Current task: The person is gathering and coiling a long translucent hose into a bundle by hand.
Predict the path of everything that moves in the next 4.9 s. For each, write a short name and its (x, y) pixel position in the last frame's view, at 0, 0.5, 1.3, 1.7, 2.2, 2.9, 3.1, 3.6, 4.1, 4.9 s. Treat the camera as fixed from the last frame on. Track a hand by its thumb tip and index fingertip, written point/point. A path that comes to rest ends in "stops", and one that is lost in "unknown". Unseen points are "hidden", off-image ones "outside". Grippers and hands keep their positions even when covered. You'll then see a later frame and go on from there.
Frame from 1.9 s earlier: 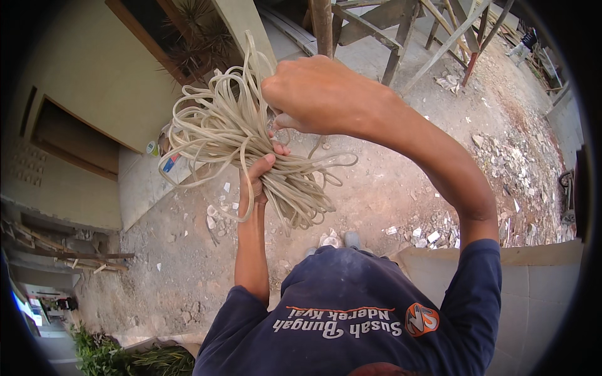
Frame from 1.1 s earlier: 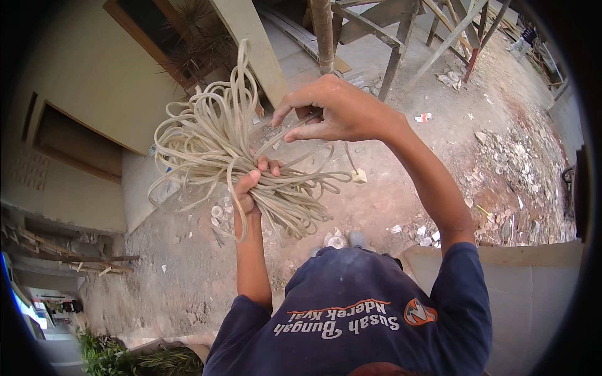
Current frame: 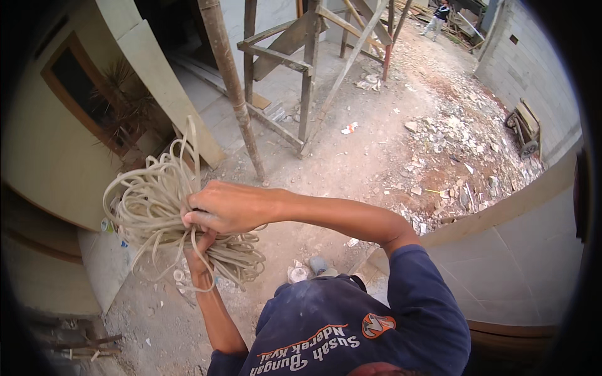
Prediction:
coiled translucent beige hose: (188, 226) (232, 211) (257, 213) (239, 220) (226, 221) (221, 221) (221, 223) (225, 224) (236, 223) (281, 210)
left hand: (212, 230)/(201, 220) (243, 224)/(246, 215) (260, 223)/(267, 214) (233, 225)/(240, 200) (221, 226)/(226, 200) (222, 226)/(226, 199) (221, 226)/(227, 196) (234, 229)/(243, 218) (238, 226)/(246, 194) (296, 227)/(295, 219)
right hand: (191, 216)/(197, 217) (242, 194)/(238, 181) (324, 231)/(324, 213) (319, 249)/(318, 220) (315, 254)/(309, 243) (337, 257)/(335, 257) (341, 260)/(338, 259) (341, 259)/(341, 255) (325, 257)/(321, 256) (286, 254)/(336, 175)

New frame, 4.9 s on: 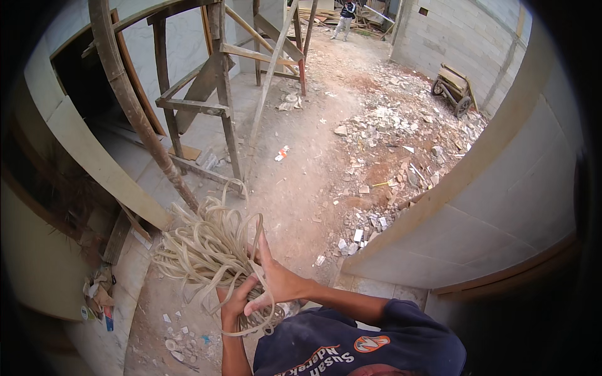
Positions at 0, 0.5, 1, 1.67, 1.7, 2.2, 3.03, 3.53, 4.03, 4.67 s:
coiled translucent beige hose: (229, 270) (247, 261) (248, 266) (250, 260) (251, 260) (260, 271) (263, 283) (276, 285) (280, 280) (241, 264)
left hand: (250, 279)/(247, 271) (273, 271)/(263, 256) (262, 284)/(264, 268) (254, 278)/(269, 264) (257, 276)/(270, 263) (274, 281)/(275, 275) (279, 291)/(279, 281) (289, 296)/(280, 286) (291, 291)/(278, 282) (248, 282)/(259, 265)
right hand: (246, 310)/(267, 222) (235, 264)/(275, 199) (297, 241)/(284, 192) (299, 218)/(296, 184) (294, 216)/(300, 182) (255, 243)/(285, 197) (259, 252)/(290, 223) (275, 251)/(296, 224) (294, 241)/(309, 223) (308, 232)/(280, 209)

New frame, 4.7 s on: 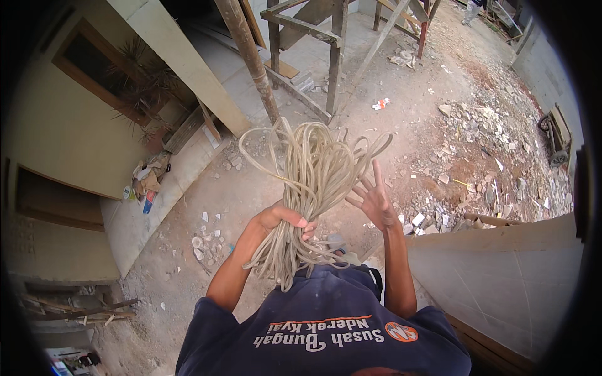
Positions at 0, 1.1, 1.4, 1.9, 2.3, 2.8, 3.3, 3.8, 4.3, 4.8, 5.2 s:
coiled translucent beige hose: (303, 202) (290, 235) (281, 242) (275, 263) (275, 272) (266, 258) (234, 240) (184, 253) (180, 249) (203, 238) (251, 227)
left hand: (302, 224)/(322, 210) (272, 256)/(307, 245) (265, 261)/(294, 262) (284, 270)/(282, 272) (289, 274)/(285, 276) (265, 243)/(286, 248) (238, 248)/(249, 234) (170, 265)/(175, 240) (185, 259)/(186, 235) (223, 245)/(217, 232) (257, 242)/(254, 219)
right hand: (387, 201)/(367, 160) (276, 158)/(263, 150) (309, 172)/(298, 157) (296, 273)/(261, 234) (291, 256)/(273, 246) (268, 235)/(256, 237) (249, 211)/(239, 192) (280, 232)/(281, 246) (299, 231)/(298, 226) (296, 208)/(293, 200) (266, 226)/(263, 219)

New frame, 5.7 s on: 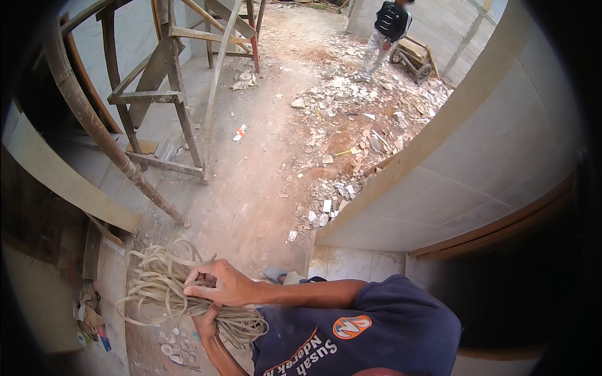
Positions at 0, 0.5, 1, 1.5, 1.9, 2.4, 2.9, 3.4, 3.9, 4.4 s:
coiled translucent beige hose: (193, 299) (175, 321) (163, 314) (156, 352) (155, 355) (158, 348) (164, 323) (168, 314) (169, 314) (178, 290)
left hand: (219, 304)/(199, 281) (190, 319)/(175, 301) (172, 329)/(163, 305) (163, 368)/(149, 343) (167, 371)/(154, 346) (170, 353)/(155, 329) (173, 307)/(165, 305) (177, 302)/(170, 300) (182, 332)/(178, 295) (191, 289)/(190, 282)
right hand: (189, 292)/(191, 288) (236, 274)/(226, 259) (238, 282)/(230, 277) (216, 267)/(212, 265) (194, 295)/(167, 284) (228, 348)/(184, 325) (214, 348)/(178, 306) (209, 331)/(192, 315) (219, 332)/(199, 323) (218, 321)/(205, 308)

